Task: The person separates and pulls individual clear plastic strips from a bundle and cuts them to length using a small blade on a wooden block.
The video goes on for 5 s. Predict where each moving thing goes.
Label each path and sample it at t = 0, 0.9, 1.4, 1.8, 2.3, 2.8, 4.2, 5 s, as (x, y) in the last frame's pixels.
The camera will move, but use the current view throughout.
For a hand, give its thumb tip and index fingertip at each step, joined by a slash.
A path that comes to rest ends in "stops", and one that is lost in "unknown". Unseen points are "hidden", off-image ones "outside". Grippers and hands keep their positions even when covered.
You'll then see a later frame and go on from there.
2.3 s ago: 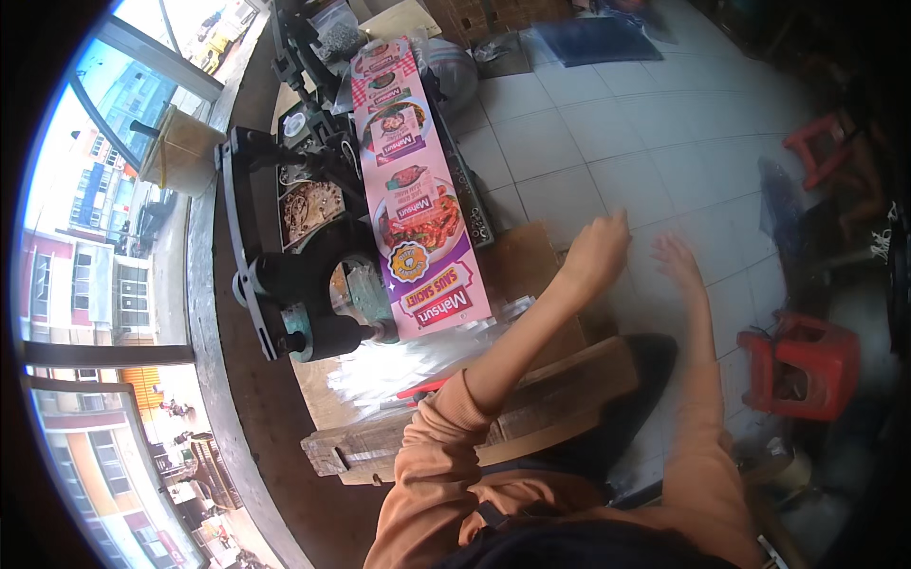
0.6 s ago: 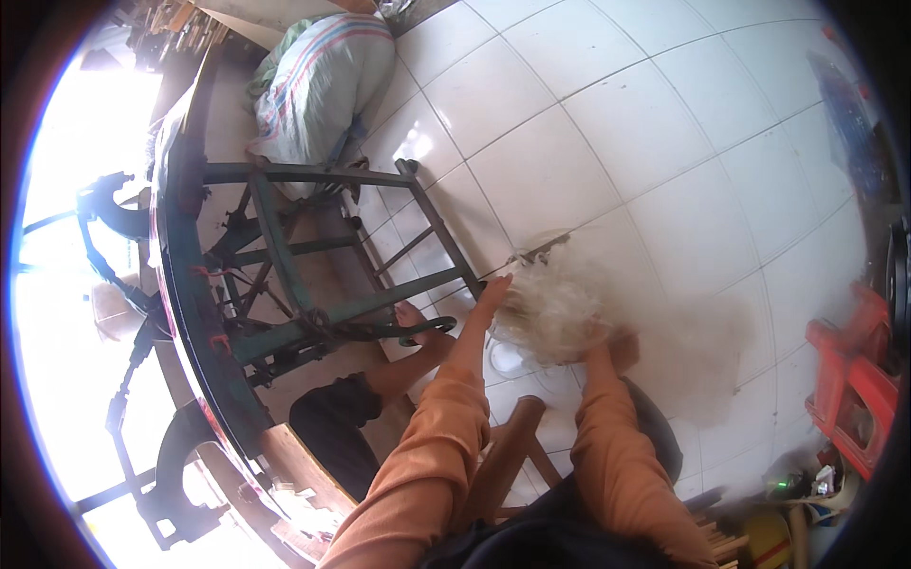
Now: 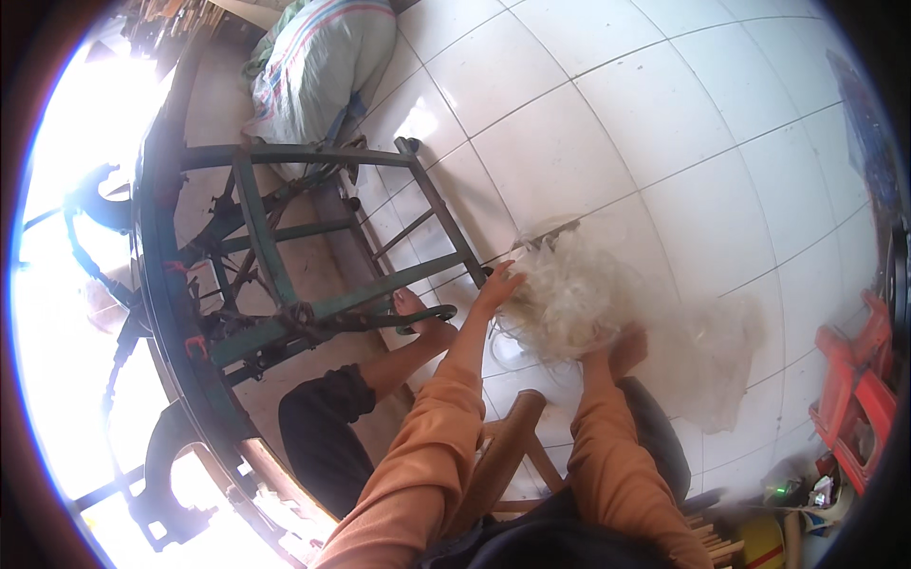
bundle of clear plastic strips: (567, 299) (664, 210) hidden (94, 389) (138, 353) (125, 382) (108, 410) (127, 363)
left hand: (524, 276)/(511, 261) (590, 141)/(563, 73) unknown
right hand: (600, 314)/(608, 321) (732, 245)/(710, 217) unknown

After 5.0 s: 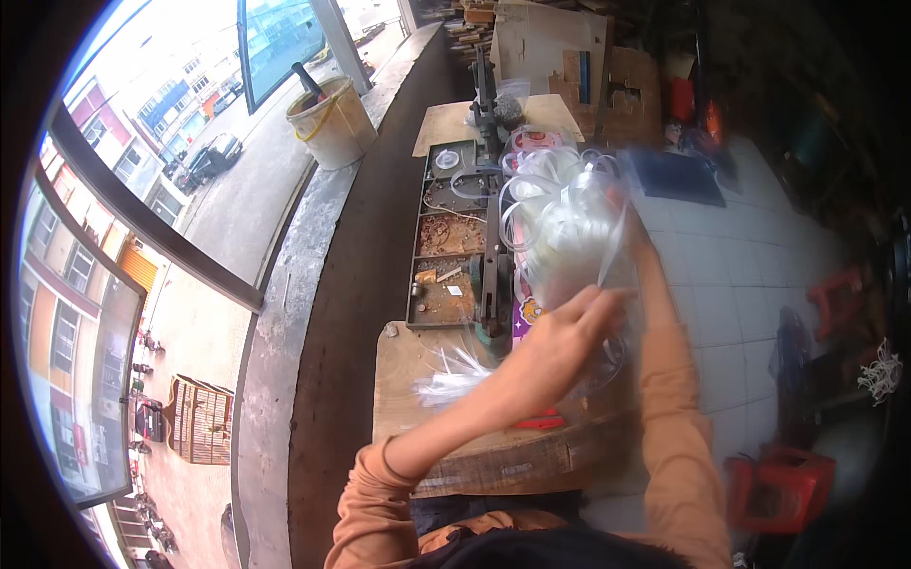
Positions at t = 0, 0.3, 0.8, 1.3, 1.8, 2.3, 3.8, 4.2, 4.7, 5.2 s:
bundle of clear plastic strips: (565, 225) (562, 222) (565, 225) (574, 229) (574, 229) (574, 229) (568, 206) (565, 206) (565, 204) (576, 235)
long clear plastic strip: (609, 259) (580, 291) (625, 379) (597, 488) (594, 472) (634, 449) (747, 238) (744, 242) (744, 242) (772, 340)
left hand: (603, 324)/(630, 295) (574, 325)/(588, 311) (623, 467)/(659, 441) outside (531, 556)/(564, 553) (517, 515)/(546, 510) (652, 241)/(645, 210) (638, 233)/(641, 216) (637, 236)/(640, 215) (645, 194)/(639, 183)
right hand: (609, 187)/(586, 189) (602, 190)/(587, 195) (634, 215)/(637, 199) (679, 310)/(675, 300) (676, 293)/(674, 290) (748, 309)/(737, 287) (792, 275)/(784, 266) (789, 277)/(780, 263) (790, 274)/(785, 278) (702, 306)/(694, 275)

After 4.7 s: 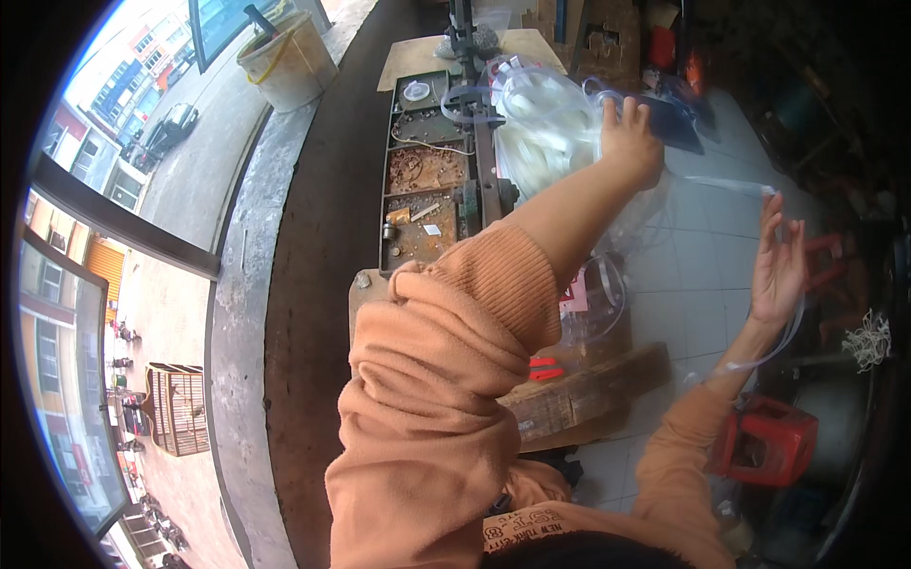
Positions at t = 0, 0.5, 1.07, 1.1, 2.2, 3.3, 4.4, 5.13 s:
bundle of clear plastic strips: (555, 132) (573, 164) (573, 156) (573, 156) (553, 144) (570, 150) (555, 164) (559, 146)
long clear plastic strip: (752, 188) (781, 293) (696, 45) (698, 37) (594, 0) outside (647, 95) (625, 62)
left hand: (636, 170)/(637, 149) (650, 125)/(641, 114) outside outside unknown
right hand: (798, 228)/(794, 231) (708, 249)/(699, 216) (671, 93)/(707, 69) (672, 90)/(716, 65) (614, 121)/(597, 65) (607, 166)/(638, 114) (660, 72)/(647, 100) (590, 53)/(590, 64)

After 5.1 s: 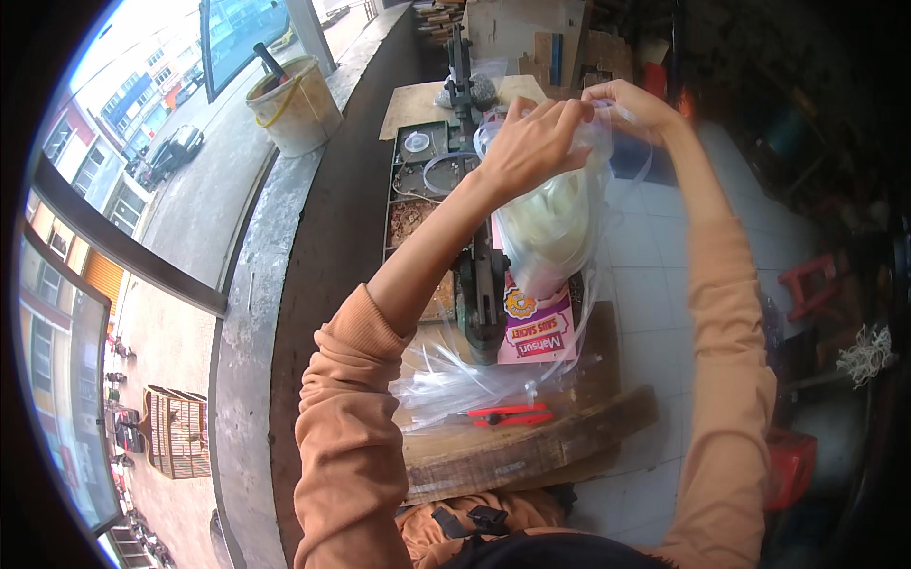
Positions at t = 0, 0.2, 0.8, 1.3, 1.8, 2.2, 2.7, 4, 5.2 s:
long clear plastic strip: (615, 121) (621, 136) (619, 166) (618, 178) (607, 240) (605, 260) (595, 178) (591, 194) hidden
left hand: (588, 154)/(578, 116) (588, 152)/(578, 116) (581, 149)/(577, 118) (583, 155)/(582, 126) (576, 148)/(575, 122) (572, 147)/(570, 122) (569, 154)/(562, 119) (534, 220)/(579, 204) (543, 237)/(560, 208)
right hand: (582, 112)/(582, 123) (589, 130)/(594, 142) (632, 203)/(631, 201) (583, 207)/(602, 202) (611, 255)/(605, 249) (611, 283)/(610, 269) (580, 194)/(584, 191) (605, 206)/(604, 189) (609, 200)/(596, 189)

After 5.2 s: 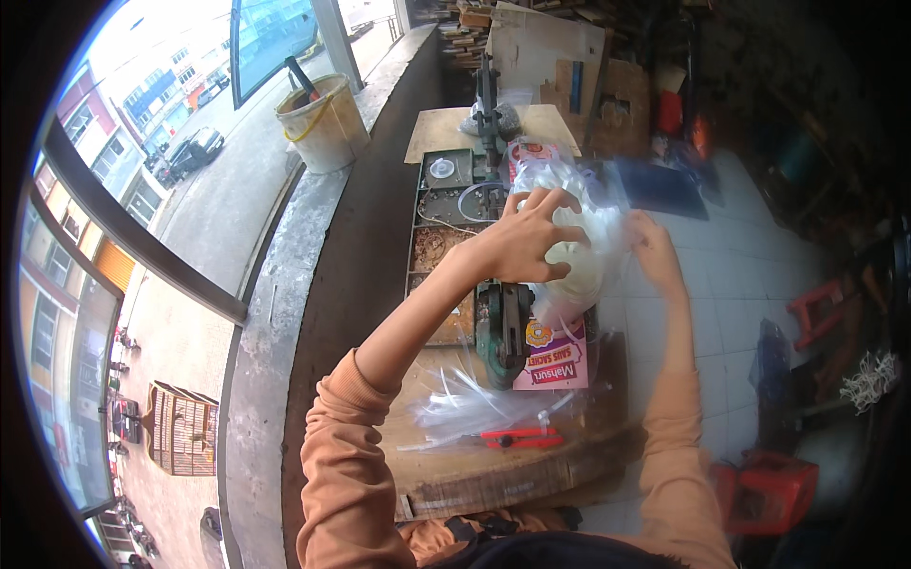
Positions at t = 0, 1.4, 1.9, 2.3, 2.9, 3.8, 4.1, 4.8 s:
bundle of clear plastic strips: (567, 245) (577, 249) (576, 243) (569, 230) (594, 237) (695, 231) (725, 175) (555, 233)
left hand: (564, 271)/(580, 243) (398, 474)/(406, 473) (555, 408)/(556, 379) (517, 283)/(515, 281) (549, 260)/(536, 265) (704, 309)/(651, 226) (778, 302)/(764, 188) (600, 231)/(573, 221)
right hand: (625, 236)/(614, 225) (620, 270)/(662, 229) (603, 264)/(619, 214) (565, 274)/(597, 217) (642, 265)/(645, 232) (719, 262)/(717, 237) (694, 251)/(676, 224) (569, 286)/(537, 271)

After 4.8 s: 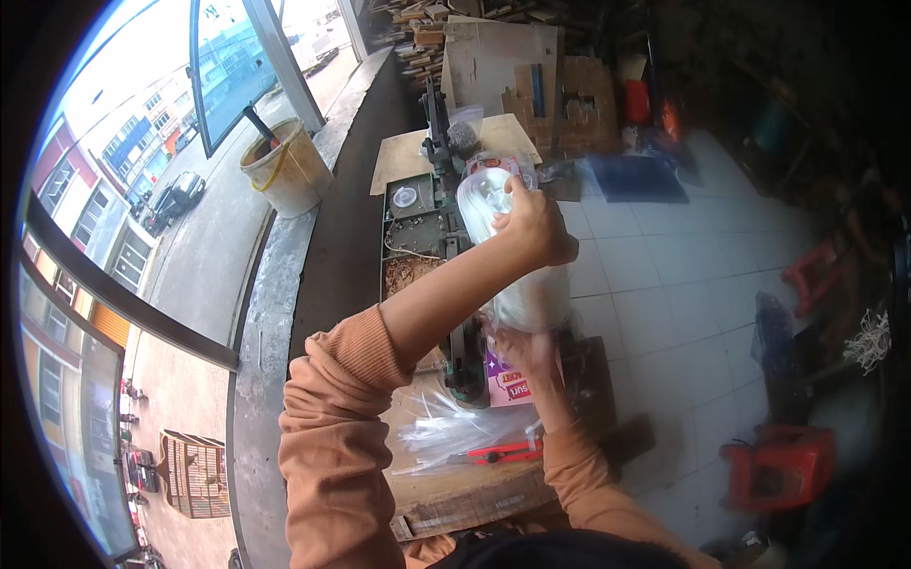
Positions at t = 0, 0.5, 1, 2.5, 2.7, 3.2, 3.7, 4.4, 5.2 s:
bundle of clear plastic strips: (515, 249) (518, 262) (515, 258) (518, 227) (501, 221) (508, 233) (510, 241) (515, 260) (516, 267)
left hand: (557, 241)/(531, 234) (556, 256)/(524, 252) (502, 173)/(501, 164) (509, 156)/(484, 157) (492, 147)/(469, 147) (492, 164)/(468, 159) (496, 164)/(483, 160) (500, 205)/(484, 177) (501, 222)/(509, 196)
right hand: (538, 298)/(505, 288) (563, 327)/(602, 270) (511, 332)/(565, 276) (516, 291)/(571, 229) (499, 279)/(550, 217) (511, 306)/(556, 243) (543, 247)/(541, 223) (542, 281)/(542, 263) (547, 261)/(555, 255)

